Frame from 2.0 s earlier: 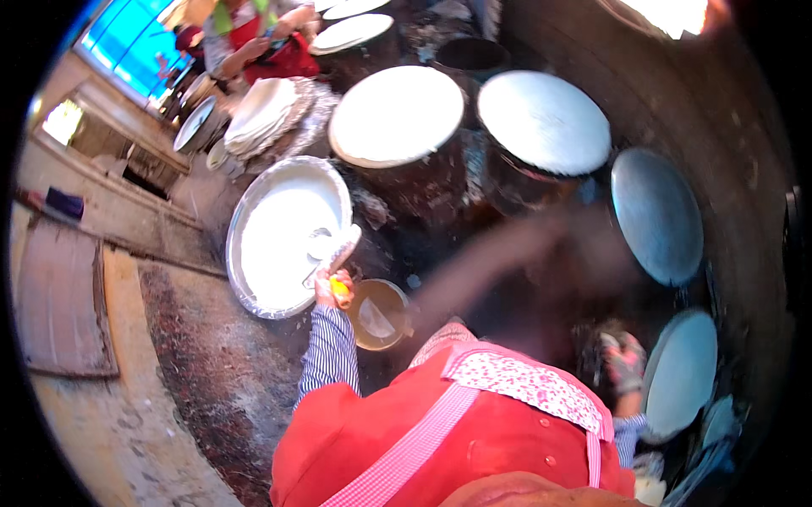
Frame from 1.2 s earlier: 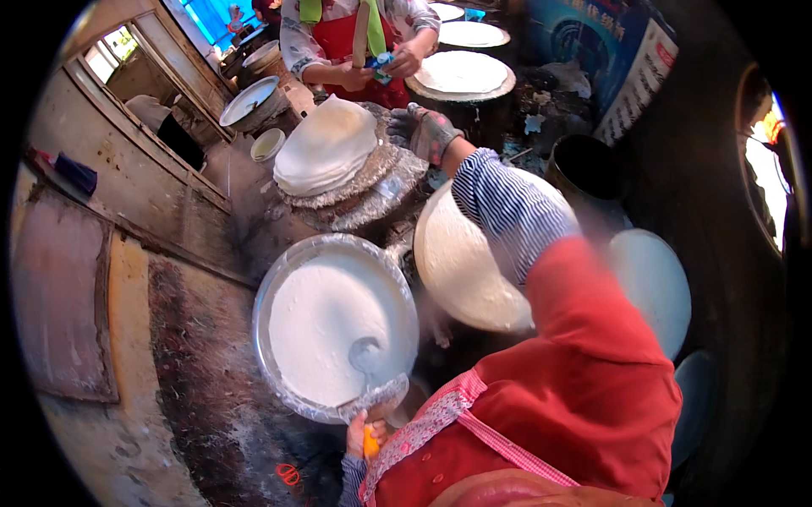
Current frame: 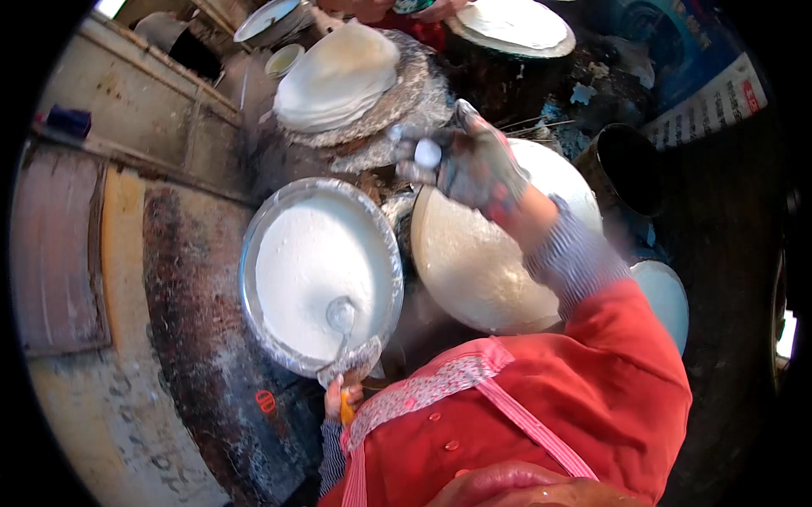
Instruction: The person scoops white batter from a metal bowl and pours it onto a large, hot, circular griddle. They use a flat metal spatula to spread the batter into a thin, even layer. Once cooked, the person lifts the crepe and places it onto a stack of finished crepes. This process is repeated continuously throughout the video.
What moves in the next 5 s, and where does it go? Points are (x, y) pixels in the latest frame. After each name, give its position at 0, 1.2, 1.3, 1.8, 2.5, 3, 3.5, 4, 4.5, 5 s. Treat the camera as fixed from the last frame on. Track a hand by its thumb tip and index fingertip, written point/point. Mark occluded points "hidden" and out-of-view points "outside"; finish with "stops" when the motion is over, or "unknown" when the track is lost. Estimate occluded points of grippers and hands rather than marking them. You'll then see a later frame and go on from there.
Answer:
metal ladle with orange handle: (343, 349) (344, 364) (349, 362) (341, 365) (344, 360) (321, 348) (297, 332) (308, 365) (327, 359) (288, 357)
flat half-moon batter scraper: (351, 363) (359, 358) (351, 361) (508, 378) (675, 440) (676, 414) (627, 423) (551, 422) (539, 440) (515, 446)
left hand: (339, 376)/(352, 391) (329, 360)/(342, 375) (338, 354)/(345, 376) (324, 359)/(349, 373) (339, 354)/(347, 365) (315, 354)/(320, 362) (318, 371)/(305, 360) (305, 381)/(319, 376) (352, 384)/(348, 377) (298, 362)/(303, 359)
right hand: (466, 105)/(411, 126) (358, 390)/(361, 384) (350, 387)/(351, 382) (519, 390)/(521, 380) (672, 445)/(681, 432) (671, 431)/(679, 422) (619, 438)/(633, 427) (549, 444)/(557, 428) (527, 468)/(540, 442) (522, 468)/(527, 441)

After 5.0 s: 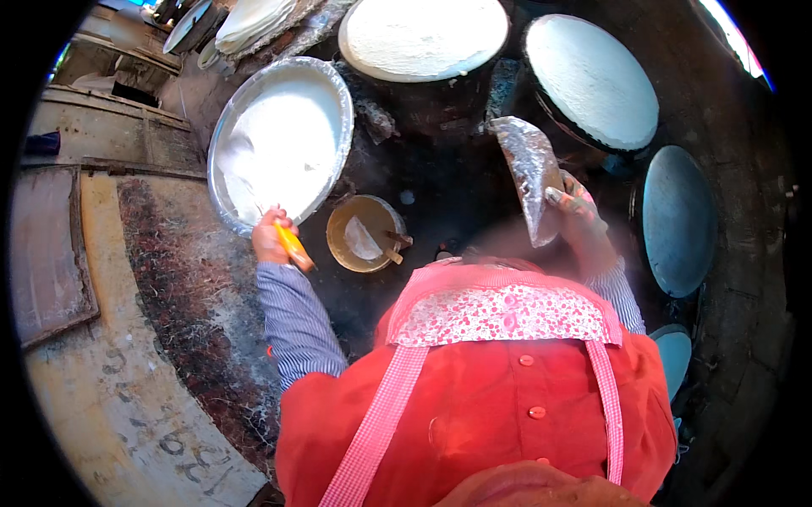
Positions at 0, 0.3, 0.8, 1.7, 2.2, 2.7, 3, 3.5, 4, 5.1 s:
metal ladle with orange handle: (260, 205) (239, 182) (433, 112) (521, 145) (640, 169) (611, 161) (615, 157) (625, 170) (595, 165) (431, 86)
flat half-moon batter scraper: (529, 175) (521, 164) (617, 145) (715, 212) (641, 190) (601, 164) (611, 164) (621, 175) (592, 170) (439, 73)
dark oiling rag: hidden hidden hidden hidden hidden (677, 407) (677, 407) (677, 407) (684, 395) (704, 259)
left hand: (272, 208)/(277, 206) (260, 211)/(268, 189) (415, 158)/(435, 148) (507, 194)/(517, 185) (602, 161)/(610, 187) (580, 154)/(592, 184) (613, 156)/(619, 177) (635, 160)/(638, 176) (601, 151)/(607, 167) (414, 96)/(441, 103)
right hand: (554, 197)/(542, 173) (545, 189)/(536, 162) (620, 170)/(625, 157) (710, 214)/(712, 208) (624, 225)/(637, 205) (671, 385)/(669, 381) (669, 393)/(669, 394) (660, 394)/(662, 395) (682, 380)/(684, 385) (679, 268)/(698, 254)

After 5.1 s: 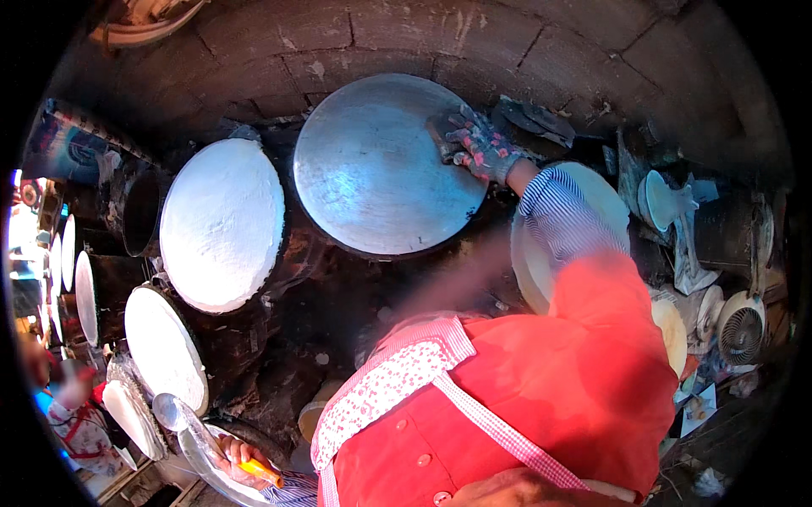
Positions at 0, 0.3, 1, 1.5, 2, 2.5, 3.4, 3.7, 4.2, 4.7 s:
metal ladle with orange handle: (209, 444) (203, 441) (240, 468) (254, 464) (246, 472) (245, 470) (229, 422) (248, 430) (286, 467) (281, 483)
flat half-moon batter scraper: (200, 433) (197, 434) (224, 456) (231, 447) (225, 460) (227, 458) (241, 418) (248, 419) (273, 448) (268, 486)
dark oiling rag: (450, 134) (435, 109) (312, 222) (473, 119) (431, 109) (397, 161) (630, 160) (633, 171) hidden hidden
left hand: (216, 455)/(220, 442) (209, 456)/(212, 444) (231, 472)/(235, 462) (242, 471)/(250, 466) (237, 477)/(244, 472) (237, 474)/(243, 468) (267, 402)/(284, 393) (274, 400)/(293, 390) (282, 473)/(296, 462) (286, 494)/(295, 480)
right hand: (458, 162)/(448, 125) (422, 111)/(440, 89) (343, 238)/(316, 229) (468, 138)/(463, 118) (420, 118)/(419, 101) (420, 164)/(408, 148) (619, 158)/(624, 154) (627, 163)/(629, 161) (485, 316)/(467, 301) (278, 464)/(265, 464)

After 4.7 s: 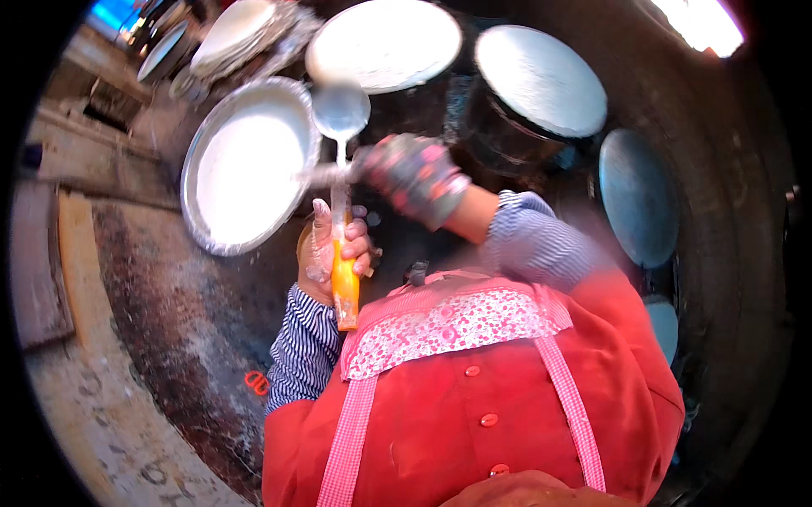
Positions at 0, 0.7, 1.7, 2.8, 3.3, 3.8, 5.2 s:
metal ladle with orange handle: (341, 190) (264, 260) (288, 258) (235, 280) (202, 278) (297, 259) (646, 181)
flat half-moon batter scraper: (332, 174) (378, 172) (308, 177) (217, 175) (379, 159) (554, 226) (646, 265)
left hand: (321, 201)/(357, 207) (268, 286)/(266, 286) (283, 267)/(297, 275) (234, 278)/(241, 284) (203, 286)/(213, 288) (273, 304)/(308, 305) (617, 169)/(624, 164)
right hand: (385, 179)/(379, 162) (396, 178)/(390, 160) (312, 184)/(310, 182) (245, 164)/(233, 154) (413, 182)/(401, 158) (568, 250)/(573, 238) (643, 266)/(651, 280)

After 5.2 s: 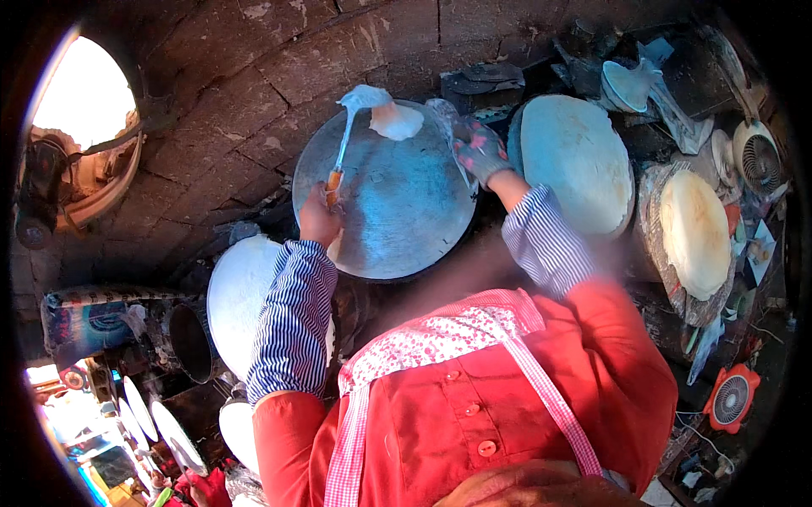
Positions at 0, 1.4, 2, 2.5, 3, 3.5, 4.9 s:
metal ladle with orange handle: (343, 150) (243, 315) (235, 351) (244, 371) (277, 405) (315, 427) (330, 393)
flat half-moon batter scraper: (450, 137) (377, 109) (325, 170) (319, 184) (306, 192) (373, 215) (423, 177)
left hand: (337, 201)/(328, 187) (275, 345)/(275, 333) (268, 374)/(267, 358) (278, 388)/(274, 372) (321, 419)/(311, 400) (361, 432)/(346, 416) (371, 410)/(361, 388)
right hand: (454, 147)/(468, 124) (373, 121)/(373, 111) (344, 173)/(345, 163) (340, 177)/(337, 173) (327, 182)/(321, 179) (382, 196)/(371, 200) (439, 203)/(432, 172)

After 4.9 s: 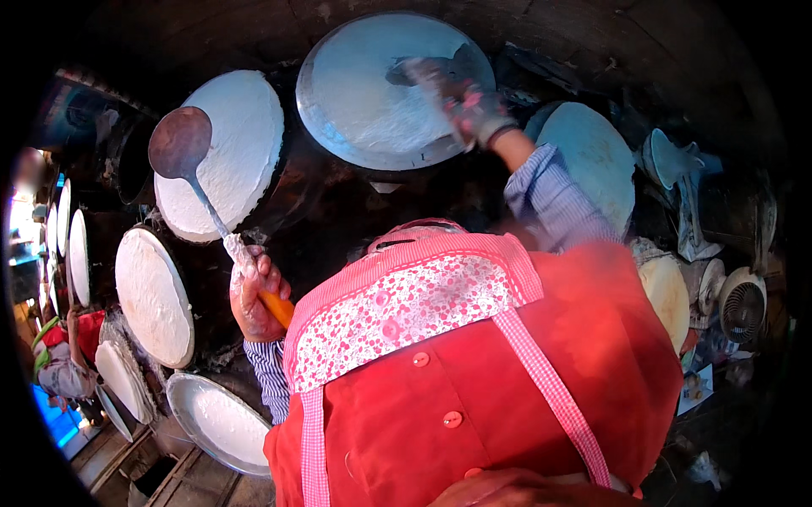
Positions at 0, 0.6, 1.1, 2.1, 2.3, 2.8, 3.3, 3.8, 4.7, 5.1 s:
metal ladle with orange handle: (222, 231) (238, 225) (247, 237) (269, 141) (274, 128) (320, 87) (308, 72) (345, 102) (283, 103) (296, 116)
flat half-moon batter scraper: (438, 91) (437, 92) (436, 57) (446, 42) (431, 52) (475, 77) (419, 42) (441, 109) (420, 68) (362, 69)
left hand: (250, 272)/(255, 248) (270, 272)/(272, 249) (289, 283)/(287, 260) (278, 194)/(289, 179) (280, 176)/(289, 167) (310, 143)/(305, 125) (294, 139)/(294, 118) (320, 152)/(318, 140) (275, 130)/(293, 131) (301, 145)/(302, 145)
right hand: (439, 120)/(449, 95) (458, 105)/(457, 89) (458, 61)/(450, 45) (455, 59)/(460, 46) (446, 64)/(450, 57) (476, 79)/(486, 69) (436, 59)/(436, 58) (447, 110)/(454, 108) (431, 66)/(439, 64) (355, 72)/(373, 71)

